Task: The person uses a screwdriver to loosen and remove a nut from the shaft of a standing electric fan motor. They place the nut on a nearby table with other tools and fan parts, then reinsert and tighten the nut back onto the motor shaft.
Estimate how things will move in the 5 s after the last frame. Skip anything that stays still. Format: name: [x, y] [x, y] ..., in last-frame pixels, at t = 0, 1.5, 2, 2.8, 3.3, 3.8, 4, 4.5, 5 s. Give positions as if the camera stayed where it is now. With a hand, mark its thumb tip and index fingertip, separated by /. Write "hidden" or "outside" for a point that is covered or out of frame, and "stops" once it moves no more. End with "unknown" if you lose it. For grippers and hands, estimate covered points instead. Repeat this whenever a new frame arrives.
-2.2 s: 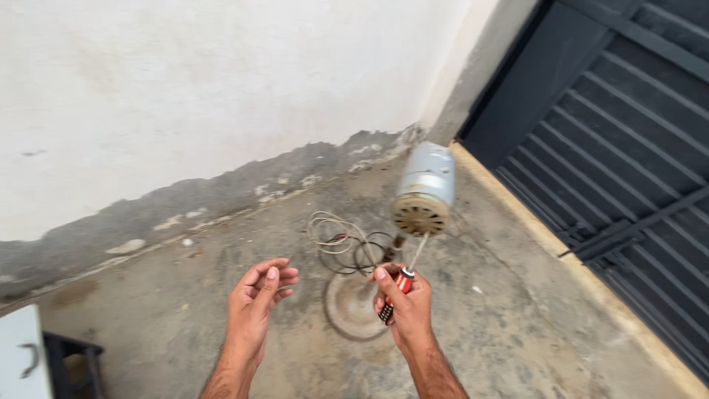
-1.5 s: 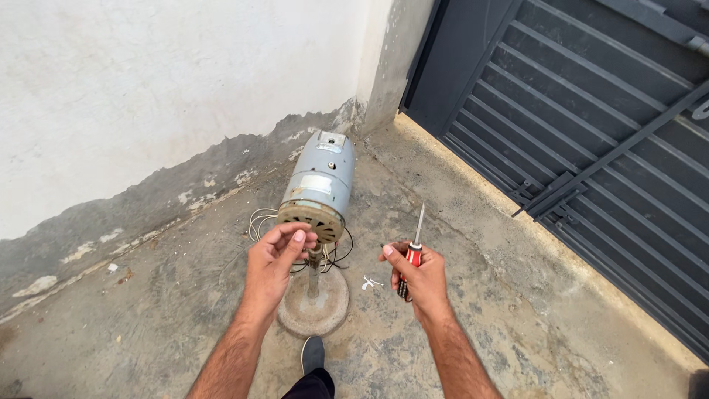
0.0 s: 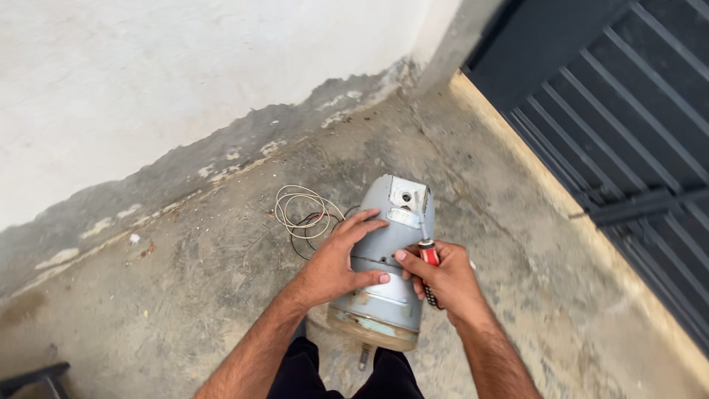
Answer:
red-handled screwdriver: [428, 254] [377, 246] [391, 258] [376, 249] [382, 247] [381, 230] [378, 231] [378, 227] [375, 225]
left hand: [389, 285]/[386, 224] [337, 232]/[390, 202] [367, 225]/[426, 219] [367, 217]/[429, 237] [366, 215]/[430, 236] [370, 217]/[429, 237] [370, 217]/[429, 237] [395, 217]/[422, 236] [397, 220]/[427, 236]
right hand: [401, 254]/[405, 261] [359, 234]/[364, 247] [382, 239]/[381, 246] [387, 230]/[379, 233] [392, 229]/[377, 232] [392, 219]/[390, 227] stops

